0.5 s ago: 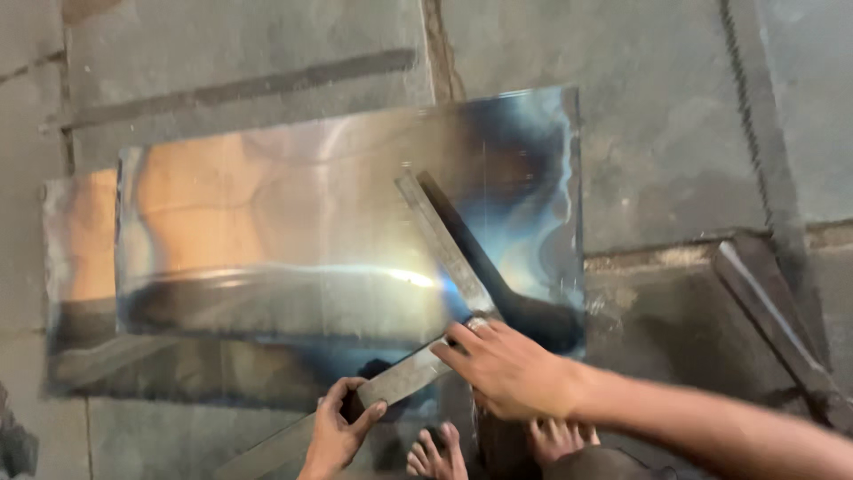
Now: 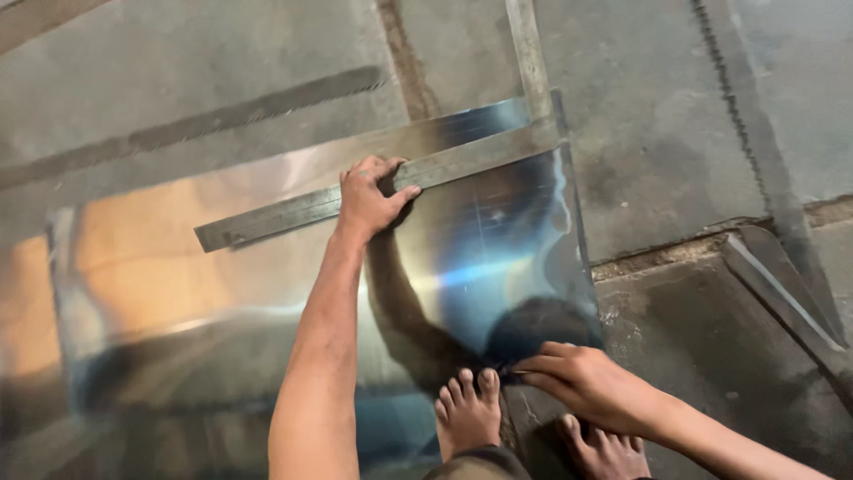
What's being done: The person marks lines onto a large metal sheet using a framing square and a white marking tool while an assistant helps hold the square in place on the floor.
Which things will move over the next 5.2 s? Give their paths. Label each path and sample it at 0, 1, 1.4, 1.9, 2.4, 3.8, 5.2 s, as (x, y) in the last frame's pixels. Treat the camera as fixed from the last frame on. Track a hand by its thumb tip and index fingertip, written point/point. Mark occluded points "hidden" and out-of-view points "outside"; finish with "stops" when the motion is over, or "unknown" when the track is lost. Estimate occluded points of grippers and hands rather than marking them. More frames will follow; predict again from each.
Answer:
steel framing square: (446, 165) (422, 144) (421, 135) (425, 261) (425, 304) (437, 285) (426, 278)
small white marking tool: hidden (449, 180) (489, 190) (543, 205) (504, 223) (506, 225) (490, 205)
left hand: (419, 197)/(402, 169) (419, 183)/(410, 158) (420, 181)/(410, 156) (413, 301)/(397, 268) (403, 353)/(369, 341) (434, 302)/(395, 268) (470, 238)/(409, 177)
right hand: (536, 385)/(520, 368) (454, 189)/(450, 176) (465, 232)/(467, 232) (505, 257)/(493, 222) (478, 268)/(459, 241) (485, 274)/(468, 247) (494, 212)/(487, 195)

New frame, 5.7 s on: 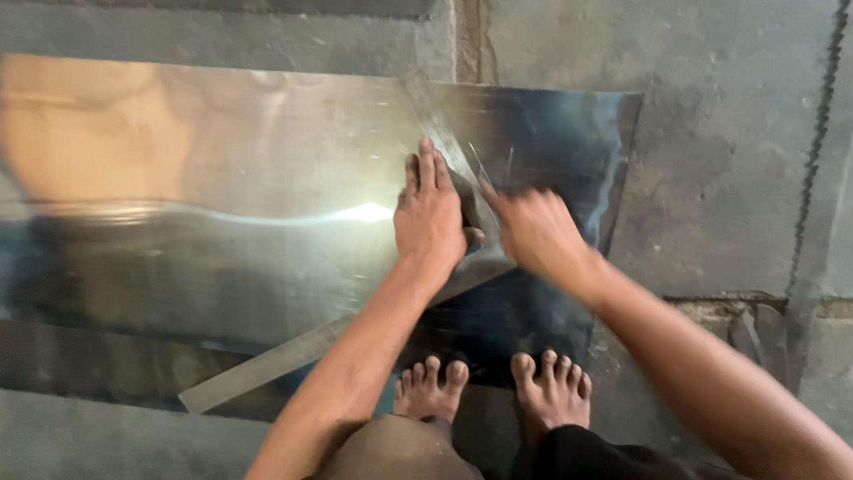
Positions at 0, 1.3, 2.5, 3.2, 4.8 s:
steel framing square: (443, 288) (383, 302) hidden outside outside
large heat-tinted metal sheet: (293, 220) (293, 220) (298, 220) (392, 53) hidden
left hand: (477, 244)/(431, 156) (352, 353)/(322, 313) (414, 354)/(384, 319) (190, 222)/(224, 204) (327, 449)/(322, 460)
right hand: (504, 220)/(482, 184) (495, 288)/(484, 243) (599, 319)/(604, 306) (661, 131)/(667, 144) (523, 49)/(527, 28)

